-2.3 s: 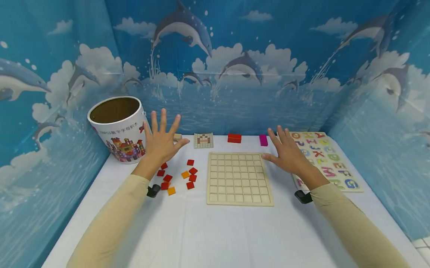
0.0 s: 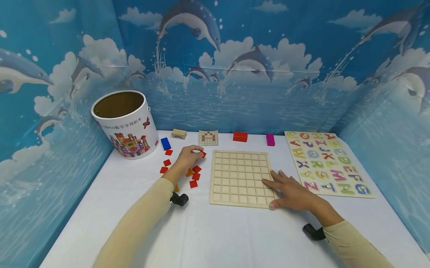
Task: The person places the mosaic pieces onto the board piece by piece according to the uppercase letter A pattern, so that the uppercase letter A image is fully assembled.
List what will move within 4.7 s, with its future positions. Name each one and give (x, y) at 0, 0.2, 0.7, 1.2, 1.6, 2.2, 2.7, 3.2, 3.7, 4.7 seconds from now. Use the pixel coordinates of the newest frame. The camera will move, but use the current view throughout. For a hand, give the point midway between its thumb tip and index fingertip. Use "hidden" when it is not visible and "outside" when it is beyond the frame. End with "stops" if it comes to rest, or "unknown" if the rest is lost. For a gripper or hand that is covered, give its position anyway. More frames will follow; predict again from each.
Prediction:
red square mosaic tile: (203, 154) (220, 150) (239, 154) stops
red square mosaic tile: (197, 169) (197, 169) (197, 169) (197, 169) (197, 169) (197, 169) (198, 168) (225, 160) (246, 160) (248, 162)
left hand: (210, 152) (227, 149) (245, 154) (245, 154) (210, 145) (201, 166) (206, 169) (233, 161) (253, 160) (226, 156)

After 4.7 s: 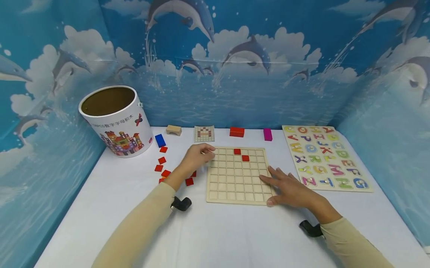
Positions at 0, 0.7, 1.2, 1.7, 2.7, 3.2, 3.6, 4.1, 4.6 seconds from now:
red square mosaic tile: (189, 182) (189, 182) (191, 182) (208, 171) (254, 165) stops
left hand: (222, 153) (195, 182) (194, 181) (216, 171) (259, 164) (239, 164) (199, 173) (199, 176) (208, 167)

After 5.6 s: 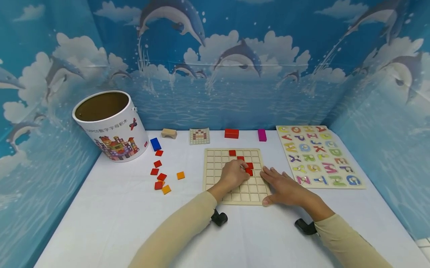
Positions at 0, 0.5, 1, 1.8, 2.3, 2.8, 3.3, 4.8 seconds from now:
red square mosaic tile: (159, 185) (159, 185) (159, 185) (158, 185) (158, 186) (183, 179) (243, 178) (252, 180)
left hand: (254, 172) (253, 171) (227, 166) (165, 187) (163, 186) (191, 178) (248, 180) (174, 150)

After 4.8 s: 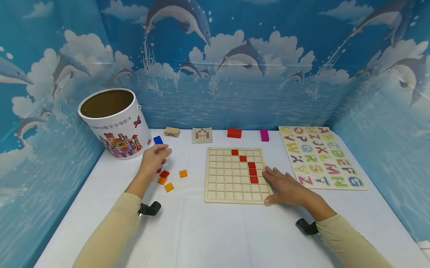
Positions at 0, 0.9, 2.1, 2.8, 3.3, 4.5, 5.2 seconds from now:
red square mosaic tile: (162, 150) (164, 151) (227, 157) stops
red square mosaic tile: (163, 162) (163, 162) (163, 162) (163, 162) (163, 162) (164, 155) (219, 160)
left hand: (177, 148) (169, 152) (234, 157) (192, 151) (165, 160) (171, 152) (225, 159)

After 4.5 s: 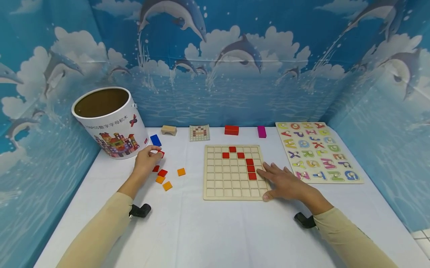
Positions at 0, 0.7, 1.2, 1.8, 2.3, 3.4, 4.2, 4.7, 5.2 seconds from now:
red square mosaic tile: (161, 154) (217, 157) (218, 161) stops
red square mosaic tile: (156, 168) (156, 168) (156, 168) (156, 168) (156, 168) (155, 170) (153, 169) (191, 159) (217, 166)
left hand: (169, 151) (223, 157) (225, 162) (209, 156) (158, 162) (162, 171) (161, 169) (200, 160) (224, 167)

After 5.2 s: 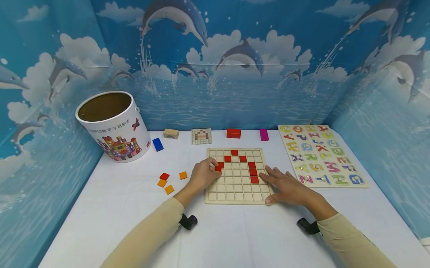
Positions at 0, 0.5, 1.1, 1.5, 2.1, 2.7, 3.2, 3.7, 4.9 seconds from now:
red square mosaic tile: (165, 176) (165, 176) (164, 175) (164, 175) (164, 173) (210, 176) (220, 178) stops
left hand: (226, 170) (226, 172) (172, 170) (170, 176) (170, 170) (217, 176) (226, 178) (218, 175) (192, 171)

